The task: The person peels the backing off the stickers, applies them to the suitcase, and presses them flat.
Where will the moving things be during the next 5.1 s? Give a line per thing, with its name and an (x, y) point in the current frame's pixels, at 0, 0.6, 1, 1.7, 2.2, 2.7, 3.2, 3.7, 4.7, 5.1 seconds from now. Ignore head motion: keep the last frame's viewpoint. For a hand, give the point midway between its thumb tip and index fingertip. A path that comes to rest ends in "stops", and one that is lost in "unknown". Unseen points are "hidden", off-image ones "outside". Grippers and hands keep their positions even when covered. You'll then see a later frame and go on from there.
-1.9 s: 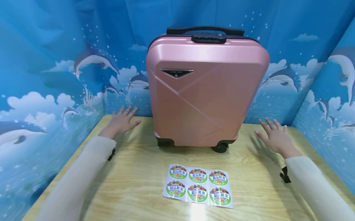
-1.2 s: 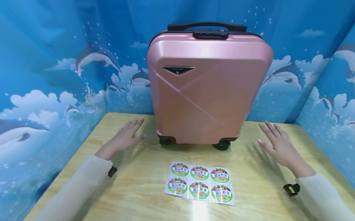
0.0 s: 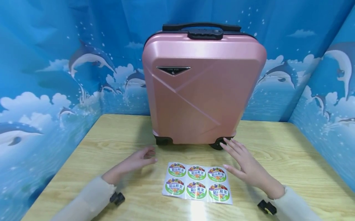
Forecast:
white sticker sheet: (197, 182) (197, 182) (197, 182) (196, 180) (194, 167) (198, 166) (198, 167) (199, 171) (195, 175) (196, 175)
round fruit sticker: (177, 170) (177, 170) (177, 170) (175, 170) (175, 166) (180, 163) (182, 160) (185, 164) (188, 165) (189, 165)
round fruit sticker: (196, 173) (196, 173) (196, 173) (192, 172) (191, 159) (193, 157) (194, 156) hidden hidden hidden
left hand: (156, 154) (168, 162) (171, 165) (170, 168) (168, 171) (173, 168) (175, 162) (179, 165) (184, 167) (186, 167)
right hand: (222, 155) (199, 162) (189, 166) (175, 175) (175, 176) (180, 170) (183, 165) (184, 165) (186, 168) (187, 168)

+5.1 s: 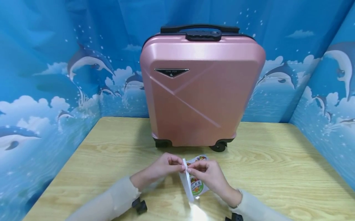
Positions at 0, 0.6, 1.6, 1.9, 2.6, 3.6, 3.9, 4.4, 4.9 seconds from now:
white sticker sheet: (195, 178) (195, 177) (202, 173) (202, 173) (204, 170) (203, 170) (203, 171) (204, 172) (198, 171)
round fruit sticker: (189, 168) (188, 167) (197, 165) (199, 164) (200, 161) (201, 159) (201, 160) (202, 159) (199, 160)
left hand: (185, 170) (185, 169) (183, 168) (182, 168) (178, 166) (176, 159) (175, 159) (174, 159) (170, 158)
right hand: (186, 170) (188, 171) (200, 166) (203, 166) (207, 162) stops

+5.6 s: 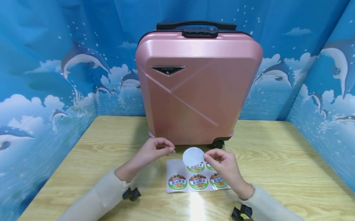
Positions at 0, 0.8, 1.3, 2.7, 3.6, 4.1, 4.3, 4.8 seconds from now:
round fruit sticker: (194, 157) (191, 154) (192, 155) (192, 155) (189, 152) (189, 149) (189, 149) (189, 145)
left hand: (173, 149) (188, 155) (192, 154) (191, 158) (184, 152) (182, 151) (181, 149) (179, 145)
right hand: (203, 157) (201, 155) (198, 158) (191, 163) (199, 153) (197, 149) (198, 148) (199, 146)

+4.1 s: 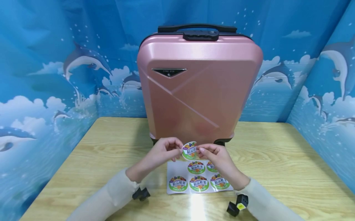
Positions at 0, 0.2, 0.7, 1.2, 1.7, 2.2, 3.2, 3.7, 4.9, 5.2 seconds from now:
round fruit sticker: (190, 150) (190, 150) (190, 147) (186, 137) (180, 130) (177, 122) (169, 112) (167, 111) stops
left hand: (183, 152) (182, 150) (180, 146) (176, 137) (169, 129) (165, 123) (157, 112) (155, 110) stops
right hand: (198, 150) (199, 150) (200, 147) (196, 139) (192, 132) (188, 124) (181, 113) (179, 112) stops

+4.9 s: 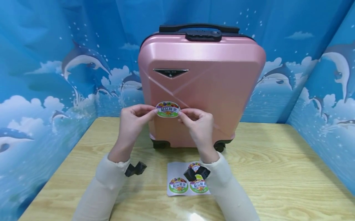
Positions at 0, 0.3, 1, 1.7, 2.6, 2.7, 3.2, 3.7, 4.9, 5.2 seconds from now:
left hand: (155, 110) (156, 109) (155, 109) (156, 109) (172, 107) (172, 108) (174, 108) (177, 112) (186, 152) (187, 158)
right hand: (179, 112) (178, 112) (178, 112) (177, 111) (179, 111) (178, 111) (179, 112) (184, 114) (199, 147) (200, 154)

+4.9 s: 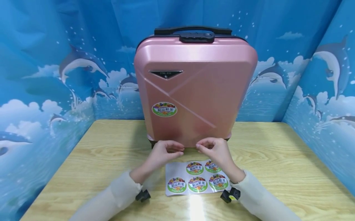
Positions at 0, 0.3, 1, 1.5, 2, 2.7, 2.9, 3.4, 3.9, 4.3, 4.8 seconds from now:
left hand: (183, 151) (185, 158) (184, 165) (182, 167) (182, 165) (184, 165) (184, 166) (187, 167) stops
right hand: (196, 146) (197, 153) (202, 162) (201, 165) (200, 166) (198, 169) (198, 169) (193, 173) (192, 174) (193, 174) (197, 172)

